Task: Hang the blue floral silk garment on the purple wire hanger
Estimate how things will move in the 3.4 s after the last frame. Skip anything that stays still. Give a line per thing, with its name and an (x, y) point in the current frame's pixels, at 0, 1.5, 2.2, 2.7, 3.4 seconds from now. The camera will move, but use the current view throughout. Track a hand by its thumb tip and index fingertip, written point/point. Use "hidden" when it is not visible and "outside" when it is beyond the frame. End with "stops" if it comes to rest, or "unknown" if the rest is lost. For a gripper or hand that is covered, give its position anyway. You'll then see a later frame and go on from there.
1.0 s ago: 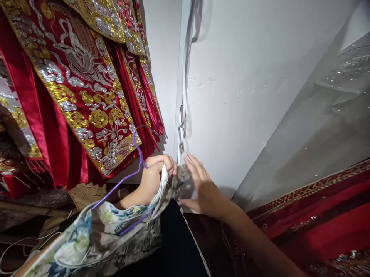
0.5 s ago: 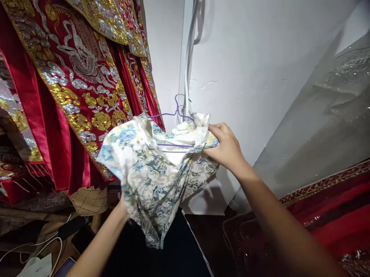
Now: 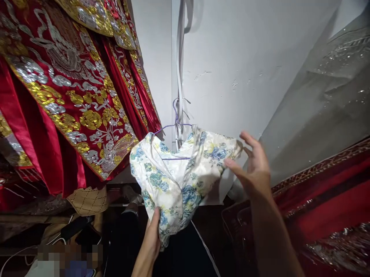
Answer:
blue floral silk garment: (176, 181) (163, 173) (168, 175) (162, 166) (175, 196)
left hand: (160, 204)/(159, 197) (175, 210)/(179, 209) (167, 149)/(169, 138) (111, 154)/(117, 154) (195, 213)/(200, 215)
right hand: (222, 162)/(236, 140) (183, 175)/(179, 181) (174, 143)/(169, 152) (175, 183)/(174, 192) (193, 179)/(175, 191)

